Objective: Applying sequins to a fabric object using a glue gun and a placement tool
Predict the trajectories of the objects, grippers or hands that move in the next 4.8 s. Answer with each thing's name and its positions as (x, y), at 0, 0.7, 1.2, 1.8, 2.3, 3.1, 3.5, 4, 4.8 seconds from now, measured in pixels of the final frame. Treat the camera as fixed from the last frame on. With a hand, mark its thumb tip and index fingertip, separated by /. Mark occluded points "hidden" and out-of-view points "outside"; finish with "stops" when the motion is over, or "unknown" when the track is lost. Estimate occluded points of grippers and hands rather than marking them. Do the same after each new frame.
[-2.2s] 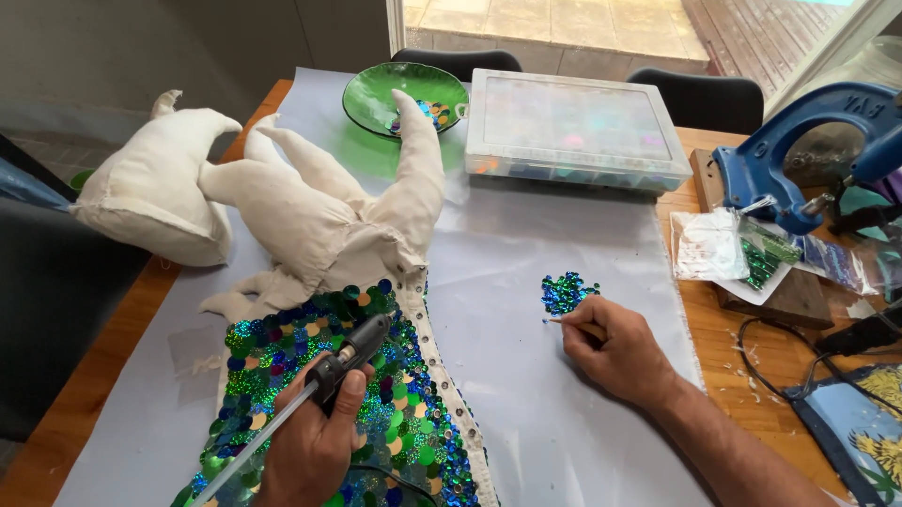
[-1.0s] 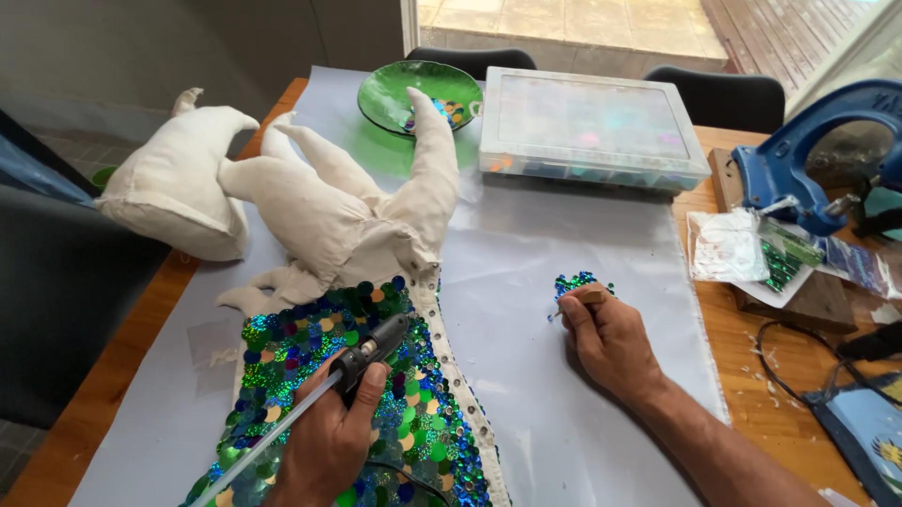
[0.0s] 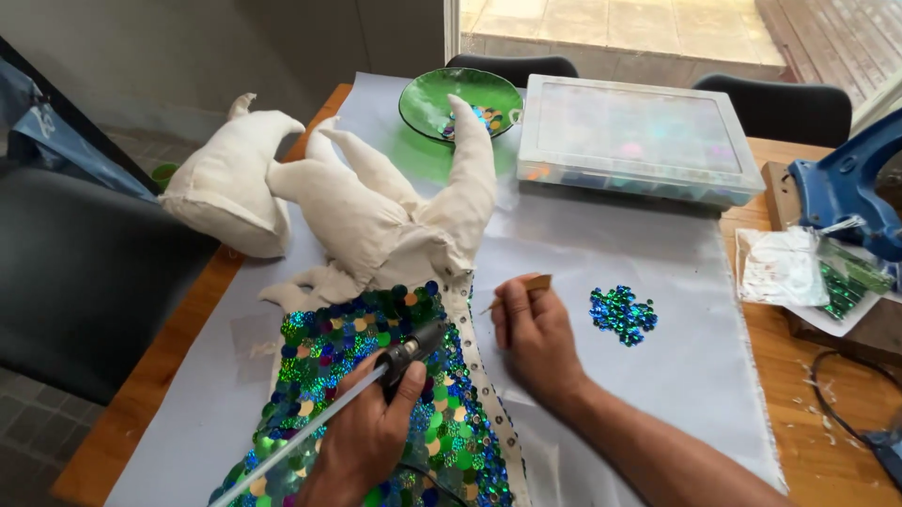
wooden-handled placement tool: (524, 287) (505, 302) (505, 303) (500, 306) (513, 292) (498, 309) (489, 319) (499, 306) (486, 313)
small blue sequin: (541, 329) (480, 329) (479, 329) (476, 332) (474, 329) (477, 338) hidden hidden (449, 320)
right hand: (510, 287)/(499, 300) (492, 303)/(487, 318) (493, 304)/(486, 316) (486, 309)/(483, 325) (496, 294)/(488, 309) (484, 314)/(486, 328) (481, 318)/(480, 332) (480, 312)/(465, 311) (467, 315)/(456, 313)

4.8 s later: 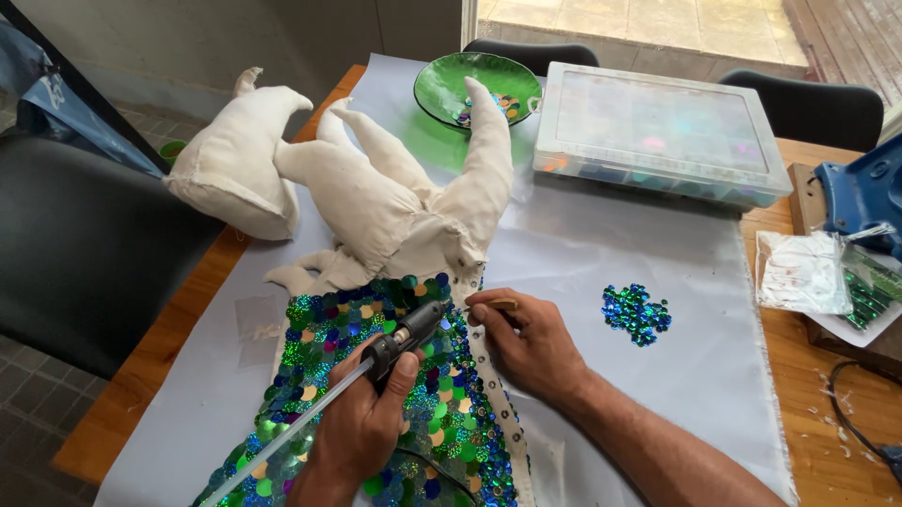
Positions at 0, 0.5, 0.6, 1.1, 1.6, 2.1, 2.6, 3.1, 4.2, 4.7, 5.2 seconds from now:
wooden-handled placement tool: (498, 306) (534, 294) (587, 281) (676, 305) (677, 302) (633, 314) (602, 322) (583, 339) (599, 323) (596, 320) (597, 311)
small green sequin: hidden hidden hidden hidden hidden (577, 331) (550, 339) stops
right hand: (478, 307)/(466, 304) (515, 295)/(504, 286) (565, 284)/(556, 277) (656, 305)/(643, 301) (656, 302)/(643, 298) (614, 316)/(600, 316) (584, 328)/(572, 326) (569, 343)/(556, 338) (579, 331)/(565, 331) (579, 327)/(568, 332) (577, 320)/(569, 331)

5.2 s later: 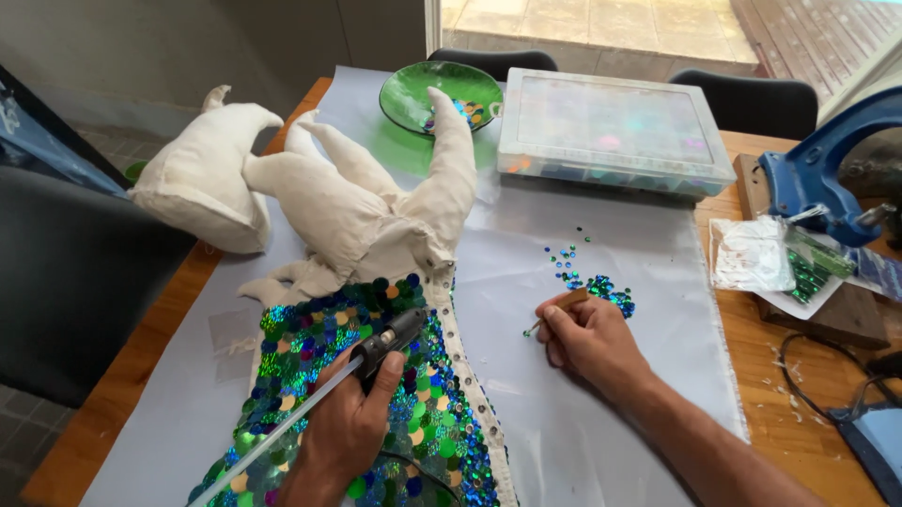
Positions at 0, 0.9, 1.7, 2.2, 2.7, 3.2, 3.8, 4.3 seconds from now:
wooden-handled placement tool: (564, 303) (569, 302) (566, 309) (572, 303) (599, 242) (581, 246) (583, 241) (592, 242)
right hand: (546, 312)/(539, 324) (552, 305)/(544, 319) (552, 316)/(543, 327) (555, 309)/(548, 326) (579, 244)/(573, 243) (563, 247)/(556, 246) (563, 244)/(555, 245) (573, 236)/(561, 241)

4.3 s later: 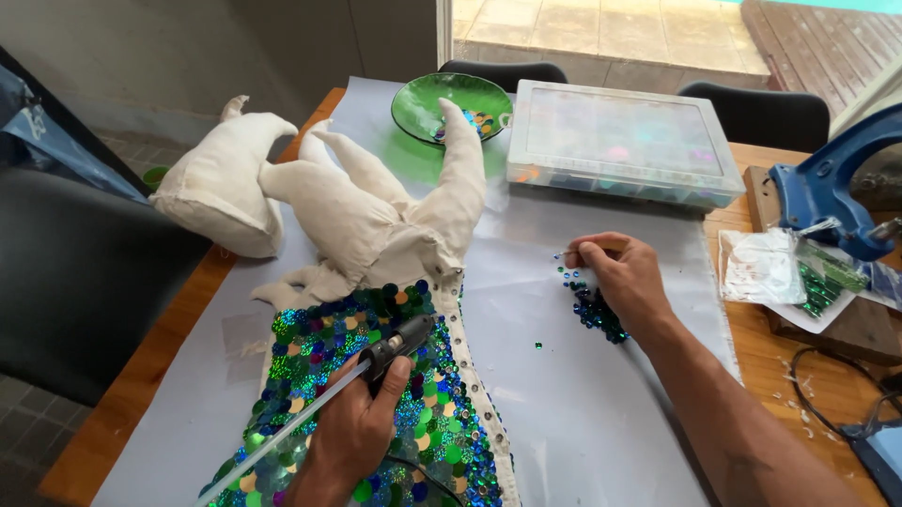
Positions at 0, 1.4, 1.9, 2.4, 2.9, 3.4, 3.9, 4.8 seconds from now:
wooden-handled placement tool: (599, 252) (543, 300) (544, 300) (539, 306) (504, 326) (506, 321) (560, 287) (586, 281)
left hand: (402, 363)/(404, 384) (420, 350)/(410, 375) (422, 350)/(407, 383) (406, 360)/(410, 373) (408, 365)/(428, 379) (409, 365)/(427, 378) (405, 370)/(424, 379) (395, 371)/(408, 364)
right hand: (580, 246)/(568, 251) (524, 300)/(516, 301) (525, 300)/(516, 301) (518, 311)/(512, 303) (480, 330)/(471, 320) (486, 326)/(476, 317) (543, 294)/(534, 287) (571, 278)/(562, 276)

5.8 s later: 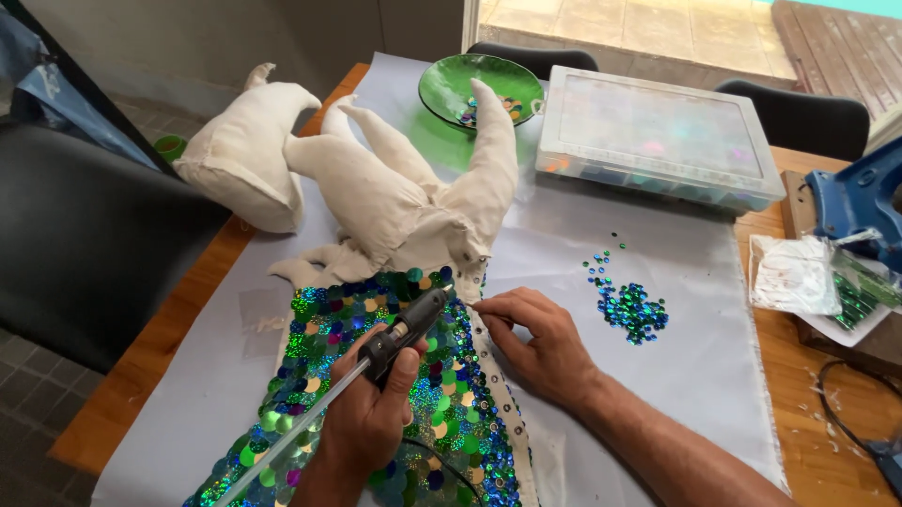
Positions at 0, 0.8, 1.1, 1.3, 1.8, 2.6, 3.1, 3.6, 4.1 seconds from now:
black hot glue gun: (402, 334) (402, 332) (403, 333) (414, 313) (433, 296) (425, 299) (415, 299) (354, 308) (330, 319)
wooden-handled placement tool: (495, 313) (492, 311) (489, 314) (491, 315) (501, 312) (494, 316) (493, 313) (491, 317) (549, 282)
left hand: (413, 350)/(425, 351) (413, 350)/(426, 352) (416, 349)/(429, 350) (422, 330)/(448, 335) (438, 301)/(462, 328) (430, 306)/(463, 316) (417, 310)/(450, 313) (348, 330)/(400, 312) (328, 348)/(380, 316)
right hand: (483, 318)/(474, 309) (484, 317)/(474, 305) (481, 320)/(471, 309) (482, 320)/(472, 309) (490, 316)/(480, 307) (487, 321)/(477, 312) (486, 317)/(476, 306) (484, 324)/(474, 315) (542, 289)/(533, 278)

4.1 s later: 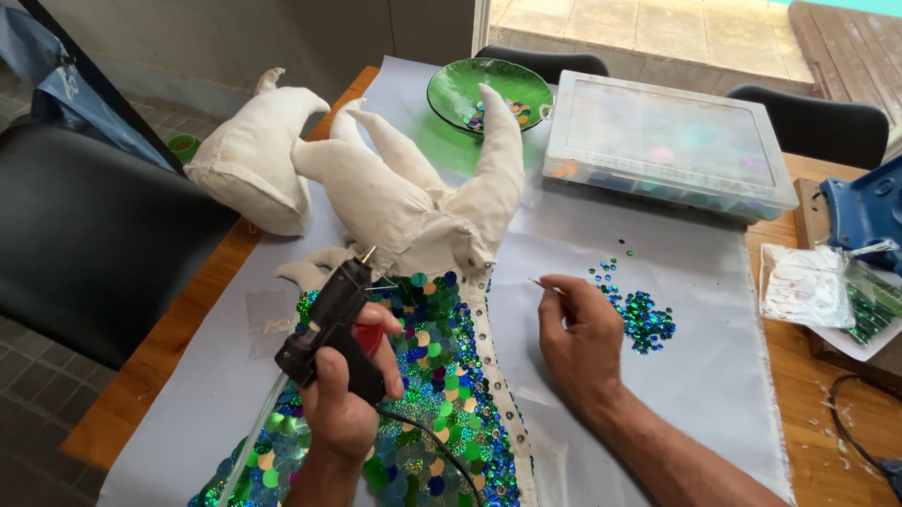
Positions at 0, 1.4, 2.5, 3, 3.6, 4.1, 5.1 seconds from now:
black hot glue gun: (331, 324) (414, 405) (413, 410) (417, 421) (414, 419) (382, 388) (409, 364)
wooden-handled placement tool: (552, 289) (489, 286) (493, 291) (489, 291) (505, 295) (672, 291) (605, 344)
left hand: (329, 354)/(381, 322) (408, 405)/(438, 379) (398, 420)/(417, 390) (409, 424)/(435, 400) (401, 423)/(426, 400) (371, 409)/(422, 402) (414, 372)/(441, 398)
right hand: (546, 296)/(536, 285) (459, 307)/(481, 311) (469, 310)/(492, 315) (463, 305)/(491, 318) (478, 310)/(487, 324) (640, 287)/(657, 320) (579, 345)/(575, 347)

